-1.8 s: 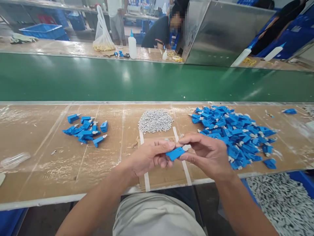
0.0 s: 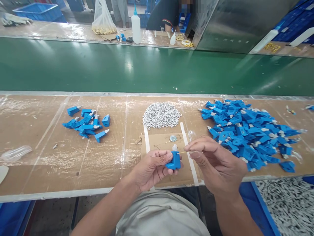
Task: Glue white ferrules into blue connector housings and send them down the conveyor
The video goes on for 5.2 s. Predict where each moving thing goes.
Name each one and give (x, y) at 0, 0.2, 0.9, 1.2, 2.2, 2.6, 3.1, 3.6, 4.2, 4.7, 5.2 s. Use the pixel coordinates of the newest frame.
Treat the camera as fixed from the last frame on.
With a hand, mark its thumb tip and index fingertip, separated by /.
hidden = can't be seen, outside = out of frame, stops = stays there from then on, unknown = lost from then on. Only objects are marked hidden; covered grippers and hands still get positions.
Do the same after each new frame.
blue connector housing: (174, 161) (173, 161) (172, 160) (166, 157) (155, 154) (161, 152) (169, 157) (168, 154) (174, 161) (161, 159) hidden
thin wooden glue stick: (184, 152) (183, 153) (181, 152) (183, 156) (167, 142) (167, 142) (167, 142) hidden hidden hidden hidden
left hand: (175, 154)/(179, 161) (174, 154)/(180, 161) (173, 155)/(177, 162) (167, 152)/(170, 156) (153, 146)/(156, 150) (159, 144)/(164, 149) (168, 151)/(171, 151) (169, 149)/(171, 151) (175, 152)/(176, 160) (167, 152)/(167, 156) (128, 125)/(123, 118)
right hand: (192, 151)/(189, 153) (190, 151)/(188, 153) (188, 153)/(186, 154) (191, 154)/(188, 154) (171, 125)/(171, 129) (177, 144)/(175, 144) (177, 150)/(175, 152) (173, 150)/(173, 152) (180, 154)/(172, 149) (179, 153)/(166, 143) (212, 132)/(214, 133)

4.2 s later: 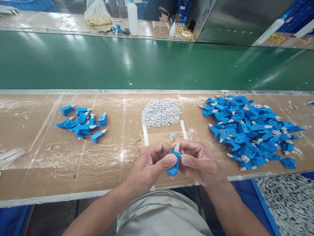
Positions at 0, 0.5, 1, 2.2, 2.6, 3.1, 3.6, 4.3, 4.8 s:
blue connector housing: (174, 163) (159, 160) hidden (95, 130) stops
blue connector housing: hidden hidden (209, 128) (151, 151) (155, 152) (174, 164) (171, 163) (167, 161) (156, 157)
thin wooden glue stick: hidden hidden hidden (175, 157) (178, 158) (185, 156) (180, 153) (178, 154) (178, 137)
left hand: (175, 156)/(176, 163) (167, 156)/(166, 158) (124, 127)/(118, 119) (152, 144)/(156, 142) (156, 144)/(162, 145) (173, 154)/(180, 163) (171, 153)/(178, 163) (167, 151)/(172, 158) (156, 151)/(161, 152)
right hand: (181, 158)/(171, 152) (179, 157)/(166, 145) (212, 129)/(214, 131) (175, 155)/(172, 155) (181, 158)/(179, 161) (193, 154)/(193, 156) (187, 152)/(185, 154) (189, 154)/(188, 154) (186, 143)/(183, 139)

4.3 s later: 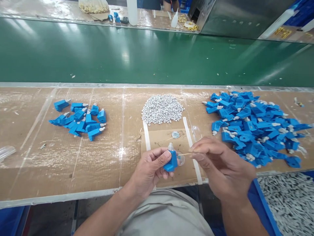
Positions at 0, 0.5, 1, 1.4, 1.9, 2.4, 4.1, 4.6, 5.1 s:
blue connector housing: (171, 161) (159, 156) (157, 155) (156, 155) (171, 149) (170, 152) hidden hidden hidden
blue connector housing: (216, 126) (216, 126) (216, 126) (216, 126) (216, 126) (216, 126) (213, 126) (196, 161) (160, 147)
thin wooden glue stick: (185, 154) (183, 134) (165, 136) (165, 136) hidden hidden hidden hidden (177, 155)
left hand: (171, 151)/(176, 158) (159, 149)/(164, 150) (156, 148)/(163, 152) (156, 148)/(163, 151) (169, 140)/(177, 143) (173, 144)/(177, 146) (160, 154)/(157, 142) (199, 154)/(205, 151) (160, 143)/(160, 146)
right hand: (196, 154)/(196, 154) (191, 141)/(187, 137) (172, 122)/(169, 124) (172, 120)/(173, 124) (181, 140)/(178, 145) (177, 143)/(175, 148) (211, 129)/(213, 136) (195, 168)/(196, 157) (181, 155)/(179, 150)

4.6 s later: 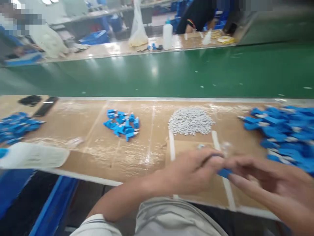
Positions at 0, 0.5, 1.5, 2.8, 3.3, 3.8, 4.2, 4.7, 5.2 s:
blue connector housing: (224, 172) (185, 152) (179, 152) (200, 166) (196, 165) (185, 160) (182, 159) (183, 155) (198, 162)
thin wooden glue stick: hidden (204, 165) (203, 167) (211, 159) (213, 161) (203, 140) (198, 141) (191, 143) hidden
small white ferrule: hidden hidden hidden hidden hidden hidden hidden (195, 134) (205, 155)
left hand: (227, 162)/(236, 163) (186, 148)/(185, 151) (180, 146)/(187, 147) (201, 158)/(206, 167) (196, 158)/(201, 165) (184, 152)/(188, 158) (180, 150)/(184, 158) (180, 147)/(186, 150) (199, 154)/(202, 159)
right hand: (224, 179)/(225, 169) (208, 165)/(205, 160) (210, 170)/(200, 167) (220, 161)/(215, 162) (225, 161)/(223, 160) (209, 142)/(205, 141) (186, 132)/(184, 136) (193, 132)/(194, 136) (207, 153)/(205, 159)

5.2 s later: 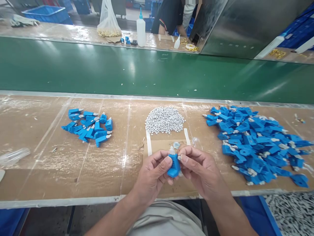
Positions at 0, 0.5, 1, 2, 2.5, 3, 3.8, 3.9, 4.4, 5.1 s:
blue connector housing: (173, 165) (171, 171) (170, 173) (180, 181) (66, 114) hidden hidden hidden hidden hidden
blue connector housing: hidden hidden hidden hidden hidden (208, 117) (200, 140) (193, 146) (156, 156) (162, 162)
small white ferrule: (179, 157) (180, 164) hidden hidden hidden hidden hidden hidden hidden hidden
left hand: (174, 157)/(177, 162) (172, 161)/(173, 170) (171, 164)/(173, 171) (183, 171)/(179, 181) (80, 121)/(75, 124) (126, 149)/(124, 141) (206, 150)/(211, 134) (201, 151)/(206, 138) (158, 153)/(159, 156) (161, 157)/(163, 157)
right hand: (181, 155)/(179, 162) (186, 165)/(182, 168) (186, 169)/(177, 171) (187, 175)/(177, 164) (199, 162)/(192, 156) (206, 113)/(207, 111) (212, 138)/(206, 131) (211, 142)/(204, 135) (180, 163)/(179, 163) (188, 167)/(182, 169)

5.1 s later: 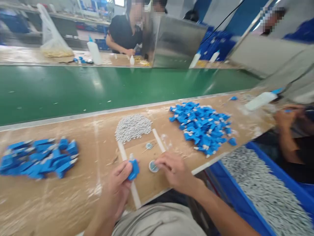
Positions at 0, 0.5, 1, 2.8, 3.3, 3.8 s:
blue connector housing: (133, 169) (146, 174) (145, 177) (124, 184) hidden hidden
thin wooden glue stick: (156, 164) (158, 162) (151, 168) hidden hidden hidden
left hand: (130, 165)/(134, 165) (145, 166)/(154, 168) (144, 168)/(152, 172) (121, 174)/(128, 175) unknown
right hand: (158, 166)/(155, 170) (167, 158)/(164, 157) (160, 165)/(154, 167) (122, 148)/(123, 151) unknown

